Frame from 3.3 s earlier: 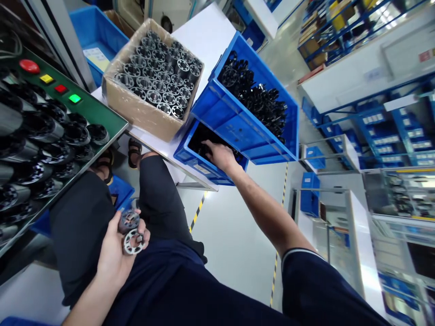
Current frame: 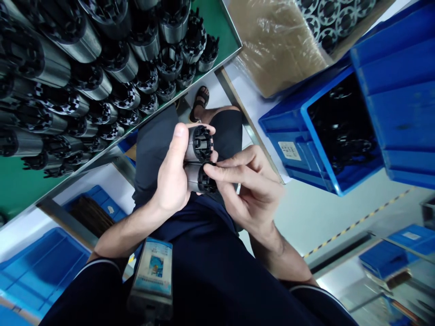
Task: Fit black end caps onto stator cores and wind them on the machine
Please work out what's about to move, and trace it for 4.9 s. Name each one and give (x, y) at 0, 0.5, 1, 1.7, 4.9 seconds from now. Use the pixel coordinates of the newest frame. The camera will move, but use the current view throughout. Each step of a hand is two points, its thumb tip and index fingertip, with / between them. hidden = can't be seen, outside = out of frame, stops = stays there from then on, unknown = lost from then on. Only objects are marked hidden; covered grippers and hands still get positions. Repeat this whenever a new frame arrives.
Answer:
pair of steel stator cores: (195, 160) (188, 156) (129, 175) (5, 100) hidden
black plastic end caps: (205, 161) (194, 155) (117, 180) (4, 96) hidden
left hand: (173, 112)/(213, 132) (176, 111)/(196, 131) (163, 194)/(132, 156) (52, 111)/outside outside
right hand: (214, 175)/(199, 174) (226, 195)/(203, 169) unknown

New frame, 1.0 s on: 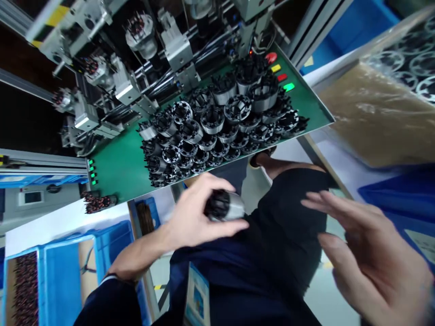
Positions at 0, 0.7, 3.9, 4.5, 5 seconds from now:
pair of steel stator cores: (226, 206) (169, 143) hidden hidden hidden
black plastic end caps: (216, 206) (170, 141) hidden hidden hidden
left hand: (249, 232)/(234, 194) (184, 150)/(168, 133) outside unknown

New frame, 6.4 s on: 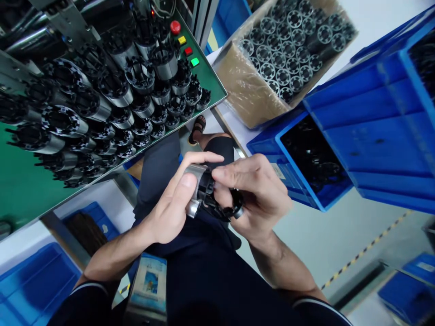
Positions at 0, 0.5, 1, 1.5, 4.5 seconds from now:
pair of steel stator cores: (197, 186) (186, 184) (180, 180) (183, 178) (193, 187)
black plastic end caps: (221, 197) (217, 201) (229, 208) (204, 190) hidden
right hand: (210, 183)/(210, 178) (205, 187)/(201, 177) (215, 203)/(212, 190) (205, 203)/(207, 185) (286, 148)/(280, 139)

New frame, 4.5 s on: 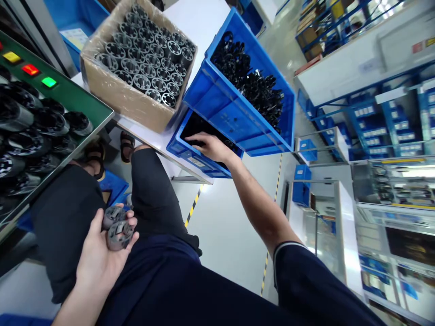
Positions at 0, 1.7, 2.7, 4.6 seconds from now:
pair of steel stator cores: (117, 227) (109, 247) outside hidden
black plastic end caps: hidden (134, 233) outside hidden
left hand: (108, 212)/(119, 207) (87, 226)/(128, 205) outside/(44, 276) unknown
right hand: (193, 146)/(186, 140) (125, 259)/(110, 251) outside unknown

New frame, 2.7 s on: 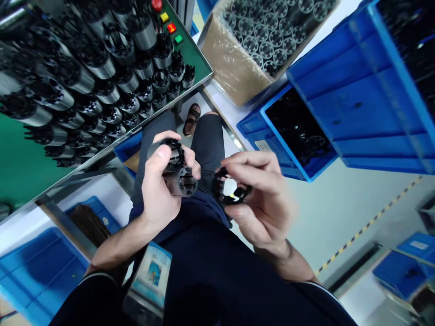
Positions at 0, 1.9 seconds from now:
pair of steel stator cores: (177, 168) outside
black plastic end caps: (230, 187) outside
left hand: (172, 135)/(178, 141) outside
right hand: (220, 211)/(227, 164) outside

